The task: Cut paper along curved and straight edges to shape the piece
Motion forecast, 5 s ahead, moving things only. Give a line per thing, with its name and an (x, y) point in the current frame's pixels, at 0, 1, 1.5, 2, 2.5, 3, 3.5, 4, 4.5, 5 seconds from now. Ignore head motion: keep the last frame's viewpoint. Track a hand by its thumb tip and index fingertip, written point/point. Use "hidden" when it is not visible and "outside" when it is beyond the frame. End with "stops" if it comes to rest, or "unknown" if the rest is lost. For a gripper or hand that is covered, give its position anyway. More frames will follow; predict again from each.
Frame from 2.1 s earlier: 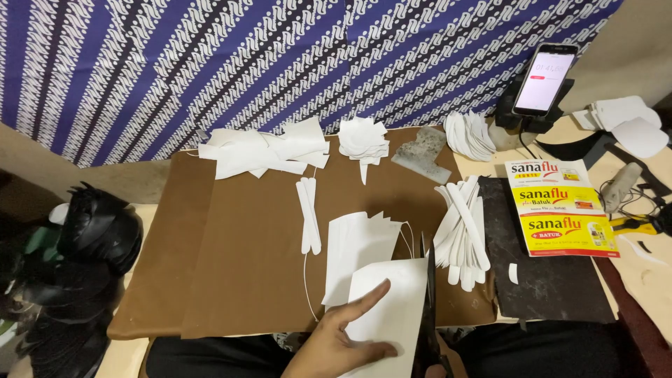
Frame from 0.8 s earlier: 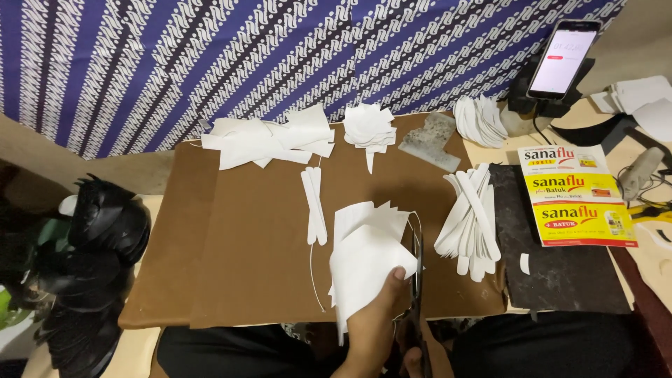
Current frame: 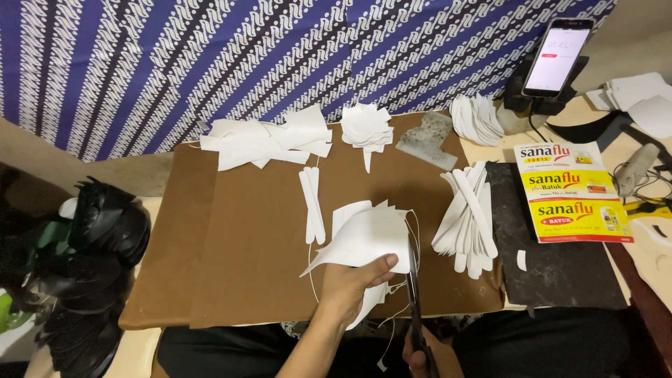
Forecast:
white paper sheet: (362, 244) (398, 240) (413, 239) (415, 243) (409, 237) (414, 244) (411, 246) (417, 245) (417, 245) (422, 243)
left hand: (393, 257)/(374, 224) (403, 266)/(387, 235) (398, 271)/(396, 229) (396, 274)/(400, 232) (393, 272)/(394, 226) (395, 283)/(397, 231) (392, 274)/(389, 221) (397, 281)/(391, 225) (397, 282)/(393, 226) (399, 275)/(394, 226)
right hand: (413, 337)/(406, 348) (411, 331)/(409, 309) (408, 340)/(401, 343) (414, 352)/(414, 362) (404, 349)/(405, 362) (408, 344)/(400, 334) (415, 356)/(407, 360) (408, 320)/(403, 349) (407, 346)/(408, 354) (406, 340)/(401, 334)

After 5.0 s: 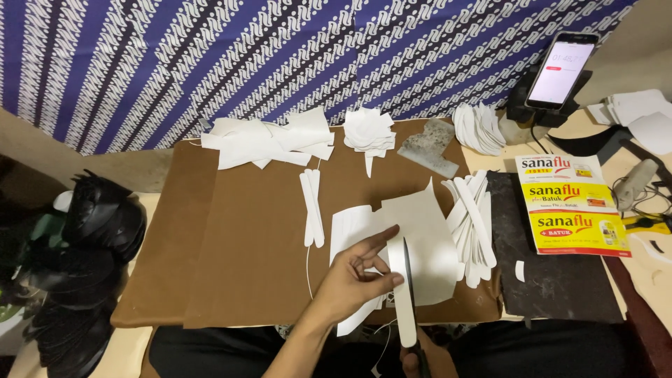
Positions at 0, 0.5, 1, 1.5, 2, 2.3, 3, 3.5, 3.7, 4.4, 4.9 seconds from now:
black scissors: (413, 310) (414, 309) (415, 302) (417, 305) (420, 305) (419, 303) (413, 299) (414, 296) (415, 296) (412, 293) (432, 285)
white paper sheet: (425, 247) (427, 244) (436, 245) (434, 244) (428, 257) (442, 260) (437, 275) (429, 279) (429, 269) (422, 249) (381, 251)
rounded white paper strip: (402, 294) (404, 293) (405, 291) (406, 289) (408, 288) (406, 287) (394, 274) (398, 256) (397, 255) (382, 250) (339, 234)
left hand: (401, 278)/(397, 228) (403, 281)/(400, 232) (406, 272)/(399, 225) (406, 277)/(401, 232) (409, 295)/(411, 242) (406, 299)/(409, 244) (404, 251)/(398, 263) (401, 246)/(400, 257) (400, 245)/(400, 256) (398, 256)/(390, 261) (349, 217)/(358, 216)
right hand: (405, 343)/(398, 337) (406, 342)/(396, 318) (413, 342)/(397, 316) (405, 337)/(402, 321) (416, 336)/(407, 304) (410, 330)/(397, 319) (418, 329)/(398, 327) (416, 319)/(406, 332) (416, 302)/(414, 340) (430, 319)/(410, 335) (432, 312)/(428, 304)

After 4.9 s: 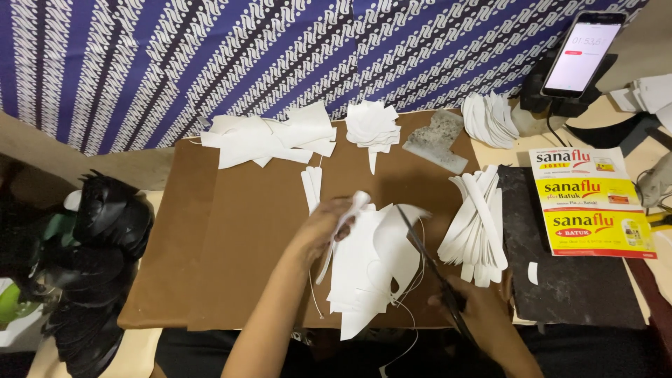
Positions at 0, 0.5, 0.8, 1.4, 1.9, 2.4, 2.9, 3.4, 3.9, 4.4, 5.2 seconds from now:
black scissors: (439, 275) (444, 284) (437, 295) (451, 287) (452, 254) (413, 307) (409, 297) (409, 295) (409, 292) (406, 297) (412, 293)
white paper sheet: (394, 250) (394, 250) (375, 240) (379, 202) (374, 252) (358, 244) (371, 245) (372, 245) (370, 247) (364, 244) (370, 259)
rounded white paper strip: (342, 226) (313, 181) (314, 200) (314, 200) hidden hidden hidden hidden hidden hidden hidden
left hand: (353, 208)/(363, 206) (343, 194)/(325, 185) (359, 208)/(349, 202) (361, 220)/(350, 214) (392, 261)/(345, 220) (379, 242)/(372, 208) (390, 255)/(384, 220) (392, 256)/(384, 221) (394, 257)/(386, 221) (389, 246)/(380, 210) (399, 266)/(387, 219)
right hand: (439, 303)/(435, 295) (438, 312)/(444, 324) (437, 321)/(443, 327) (429, 309)/(429, 321) (408, 269)/(424, 271) (414, 345)/(396, 339) (408, 331)/(394, 330) (409, 325)/(401, 336) (411, 335)/(407, 341) (403, 338)/(408, 349) (402, 328)/(409, 341)

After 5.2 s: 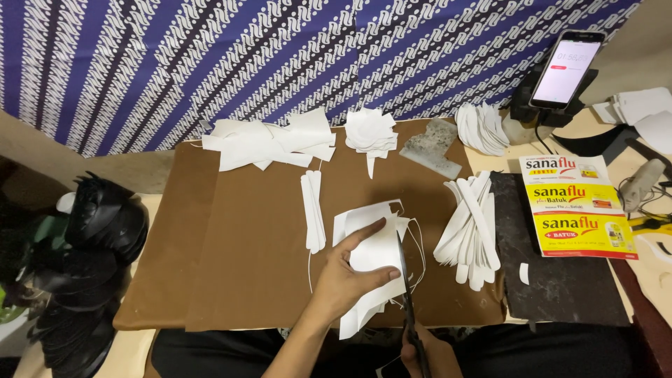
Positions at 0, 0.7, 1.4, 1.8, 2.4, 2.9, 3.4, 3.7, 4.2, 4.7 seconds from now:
black scissors: (407, 299) (406, 306) (410, 306) (403, 304) (412, 305) (410, 304) (418, 304) (417, 304) (422, 299) (424, 300)
white paper sheet: (374, 257) (369, 250) (375, 264) (366, 239) (377, 277) (376, 276) (387, 289) (386, 290) (390, 303) (363, 295)
left hand: (396, 270)/(384, 225) (386, 262)/(378, 206) (392, 275)/(384, 219) (385, 258)/(377, 211) (398, 283)/(388, 232) (397, 283)/(386, 233) (408, 304)/(399, 251) (406, 303)/(399, 247) (408, 323)/(409, 267) (345, 277)/(359, 224)
right hand: (397, 334)/(405, 347) (409, 324)/(402, 351) (406, 342)/(403, 350) (405, 334)/(402, 331) (406, 344)/(407, 310) (414, 356)/(399, 316) (411, 340)/(405, 311) (416, 331)/(402, 332) (434, 323)/(418, 306) (434, 337)/(413, 353)

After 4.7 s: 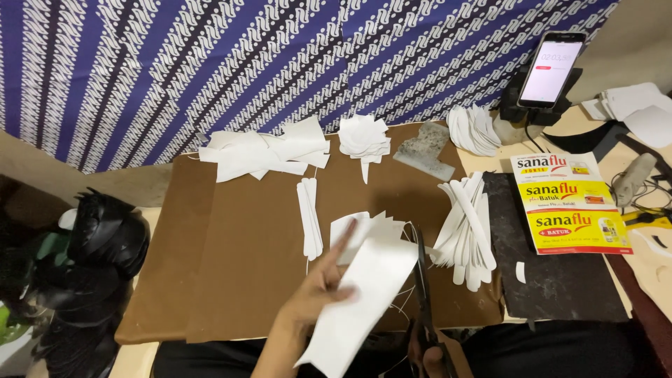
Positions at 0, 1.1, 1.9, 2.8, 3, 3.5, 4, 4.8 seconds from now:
black scissors: (424, 302) (411, 301) (410, 302) (406, 302) (404, 304) stops
white paper sheet: (362, 299) (356, 259) (383, 238) (391, 229) (395, 238) (395, 243) (402, 244) (395, 238)
left hand: (343, 282)/(356, 229) (389, 259)/(374, 241) (380, 248)/(353, 254) (390, 259)/(380, 220) (388, 262)/(381, 220) (388, 265)/(385, 222) (390, 275)/(387, 228) (386, 264)/(378, 216)
right hand: (435, 338)/(416, 356) (417, 344)/(394, 339) (418, 343)/(403, 349) (410, 350)/(404, 357) (408, 351)/(407, 359) (399, 350)/(411, 365) (410, 353)/(403, 358) (408, 355)/(404, 358)

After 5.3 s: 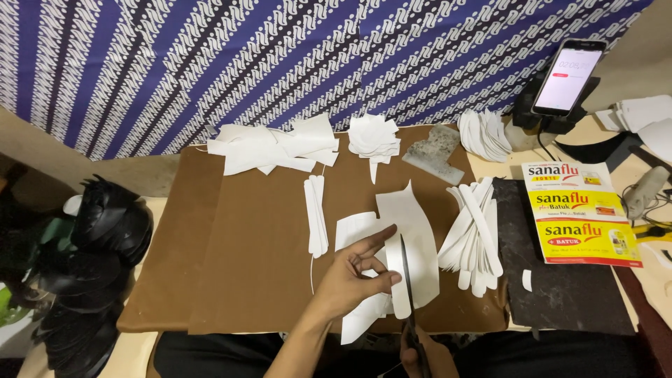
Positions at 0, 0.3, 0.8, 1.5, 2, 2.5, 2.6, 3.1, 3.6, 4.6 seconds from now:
white paper sheet: (415, 244) (414, 244) (420, 239) (411, 229) (424, 245) (435, 248) (436, 251) (433, 254) (428, 275) (417, 285)
rounded white paper strip: (398, 281) (399, 282) (404, 292) (398, 294) (403, 298) (407, 300) (408, 301) (401, 302) (387, 286) (384, 259)
left hand: (399, 278)/(394, 229) (401, 277)/(396, 228) (401, 272)/(396, 224) (396, 260)/(388, 218) (403, 277)/(395, 230) (408, 292)/(407, 241) (408, 295)/(409, 244) (410, 258)/(397, 272) (401, 254)/(397, 262) (402, 261)/(395, 266)
right hand: (409, 343)/(403, 330) (405, 346)/(405, 351) (403, 340)/(400, 316) (407, 345)/(399, 316) (411, 343)/(401, 315) (423, 324)/(401, 310) (420, 329)/(408, 305) (416, 317)/(401, 321) (419, 330)/(402, 333) (431, 336)/(402, 340)

